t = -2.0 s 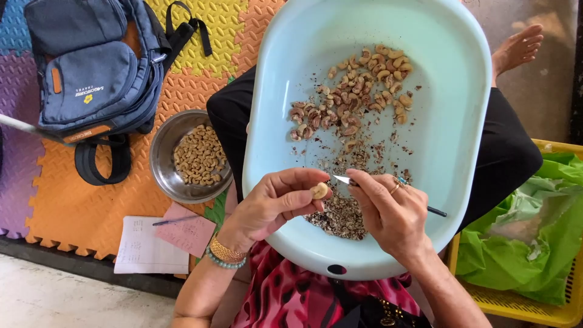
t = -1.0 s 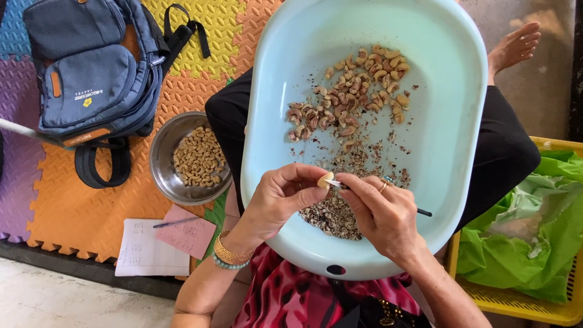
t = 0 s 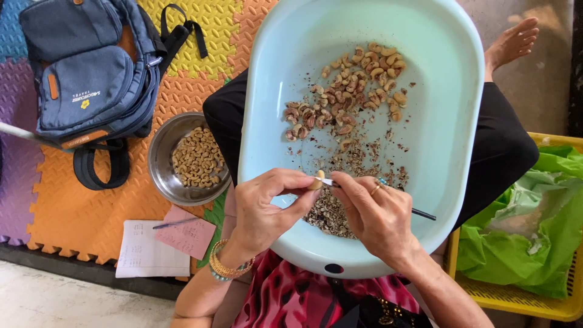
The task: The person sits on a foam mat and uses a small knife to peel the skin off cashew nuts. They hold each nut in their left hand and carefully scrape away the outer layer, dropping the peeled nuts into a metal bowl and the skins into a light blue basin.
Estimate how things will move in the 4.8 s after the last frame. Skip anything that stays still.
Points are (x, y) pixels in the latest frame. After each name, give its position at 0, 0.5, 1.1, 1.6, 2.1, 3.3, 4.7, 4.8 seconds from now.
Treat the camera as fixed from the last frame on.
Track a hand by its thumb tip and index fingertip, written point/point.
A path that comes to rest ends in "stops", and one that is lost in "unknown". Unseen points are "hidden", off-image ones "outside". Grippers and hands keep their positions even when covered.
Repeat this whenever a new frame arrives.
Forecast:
small black-handled knife: (373, 197) (384, 195) (386, 199) (405, 203) (405, 188) (394, 191) (394, 192) (394, 185)
cashew nut: (318, 179) (205, 146) hidden hidden hidden hidden hidden hidden
cashew nut: hidden hidden hidden hidden (384, 132) (354, 160) (350, 158) (361, 171)
left hand: (316, 190)/(314, 180) (209, 157)/(198, 148) (291, 87)/(298, 74) (393, 96)/(397, 98) (377, 136)/(387, 127) (348, 170)/(341, 156) (347, 179)/(339, 177) (351, 188)/(348, 187)
right hand: (342, 186)/(332, 173) (344, 181)/(346, 167) (351, 194)/(344, 181) (372, 201)/(367, 182) (386, 183)/(392, 159) (377, 178)/(368, 162) (370, 172)/(360, 156) (378, 166)/(364, 150)

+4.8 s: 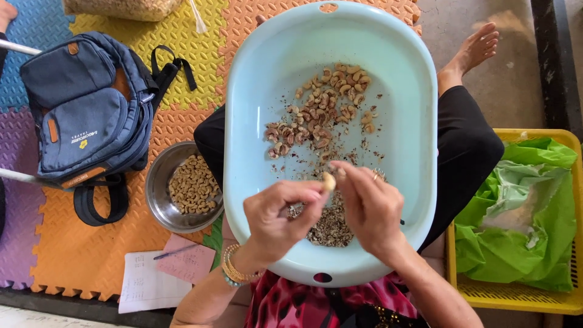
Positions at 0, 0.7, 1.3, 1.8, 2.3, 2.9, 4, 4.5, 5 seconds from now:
small black-handled knife: (363, 191) (354, 194) (361, 199) (362, 201) (349, 197) (356, 200) (359, 212) (381, 244) (358, 210)
cashew nut: (329, 181) (321, 181) (314, 175) (311, 181) (312, 184) (309, 177) (333, 209) (351, 240) (299, 191)
left hand: (322, 199)/(319, 197) (316, 197)/(310, 182) (313, 193)/(302, 183) (312, 199)/(300, 192) (310, 194)/(304, 177) (308, 189)/(305, 174) (324, 220)/(326, 208) (354, 250)/(354, 239) (303, 202)/(297, 187)
right hand: (347, 176)/(333, 163) (336, 186)/(325, 178) (337, 188)/(325, 176) (335, 188)/(323, 178) (330, 188)/(316, 179) (331, 189)/(319, 179) (342, 213)/(337, 198) (362, 243)/(360, 236) (335, 202)/(328, 186)

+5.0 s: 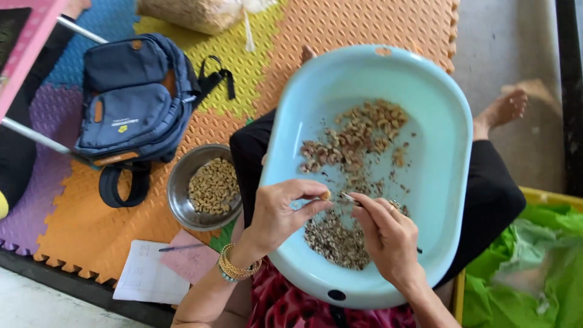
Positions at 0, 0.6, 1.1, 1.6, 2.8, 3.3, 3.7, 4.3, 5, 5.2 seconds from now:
small black-handled knife: (381, 221) (369, 214) (371, 216) (374, 211) (380, 208) (381, 210) (382, 212) (393, 211) (399, 195) (395, 199)
cashew nut: (325, 195) (319, 190) (322, 191) (325, 193) (319, 187) (192, 156) hidden hidden hidden hidden
left hand: (328, 207)/(324, 192) (323, 201)/(315, 188) (324, 201)/(318, 192) (329, 204)/(325, 192) (312, 182)/(321, 190) (186, 153)/(192, 153) (238, 116)/(237, 104) (368, 104)/(378, 104) (369, 176)/(374, 166) (363, 188)/(368, 178)
right hand: (357, 211)/(353, 194) (340, 205)/(335, 190) (343, 202)/(333, 190) (353, 196)/(343, 186) (359, 191)/(348, 183) (355, 195)/(346, 188) (354, 199)/(344, 189) (369, 202)/(361, 188) (378, 182)/(383, 175) (371, 188)/(374, 185)

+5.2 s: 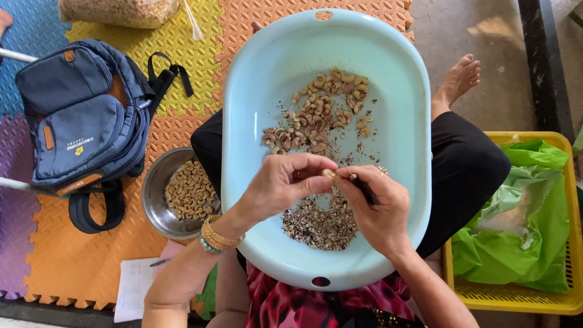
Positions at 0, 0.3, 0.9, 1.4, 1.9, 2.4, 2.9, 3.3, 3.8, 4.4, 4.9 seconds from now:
small black-handled knife: (363, 189) (358, 194) (364, 199) (351, 192) (347, 199) (355, 199) stops
cashew nut: (329, 174) (318, 170) (316, 180) (318, 183) (314, 184) (308, 178) (307, 178) (305, 182) (303, 185) stops
left hand: (328, 182)/(333, 171) (318, 178)/(320, 169) (315, 189)/(315, 182) (318, 192)/(318, 176) (309, 184)/(312, 171) (312, 194)/(309, 164) (310, 193)/(312, 166) (306, 197)/(309, 169) (301, 200)/(306, 174) (300, 201)/(302, 176) (298, 201)/(300, 178)
right hand: (338, 180)/(340, 177) (345, 185)/(334, 172) (338, 188)/(330, 173) (331, 186)/(329, 176) (324, 192)/(323, 184) (327, 189)/(319, 181) (325, 191)/(317, 183) stops

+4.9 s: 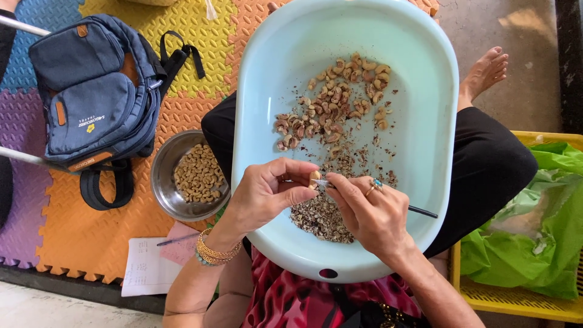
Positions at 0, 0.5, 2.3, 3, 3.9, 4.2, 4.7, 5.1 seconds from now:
cashew nut: (314, 179) (302, 176) (315, 175) (315, 175) (314, 176) (314, 181) stops
left hand: (312, 195)/(314, 172) (289, 174)/(305, 164) (317, 190)/(316, 170) (315, 189)/(314, 169) (311, 188)/(312, 173) (309, 186)/(314, 173) (305, 183)/(314, 170) (309, 188)/(316, 170)
right hand: (338, 186)/(329, 177) (348, 183)/(343, 170) (334, 188)/(326, 178) (333, 187)/(325, 176) (334, 184)/(323, 172) (336, 184)/(324, 170) (332, 190)/(321, 179) (331, 189)/(322, 180)

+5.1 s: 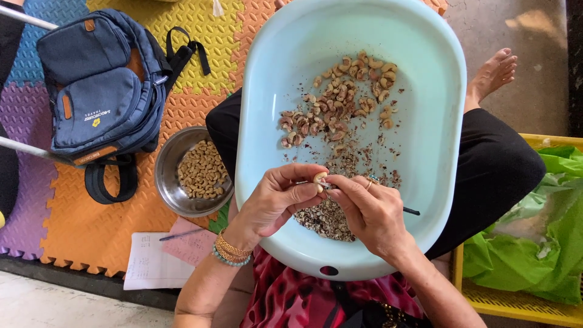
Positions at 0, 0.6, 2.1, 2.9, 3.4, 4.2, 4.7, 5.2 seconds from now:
small black-handled knife: (369, 198) (372, 196) (405, 186) (377, 172) (389, 166) (379, 187) (381, 191) (382, 192)
cashew nut: hidden hidden hidden hidden (348, 142) (344, 154) (342, 157) (339, 159)
left hand: (314, 187)/(321, 169) (314, 187)/(319, 170) (240, 109)/(238, 94) (324, 91)/(328, 86) (343, 140)/(357, 133) (341, 165)/(348, 142) (339, 168)/(346, 147) (334, 173)/(338, 153)
right hand: (336, 188)/(327, 178) (340, 184)/(330, 170) (407, 175)/(396, 158) (373, 169)/(358, 156) (377, 165)/(371, 149) (365, 178)/(355, 161) (358, 177)/(349, 163) (356, 177)/(346, 163)

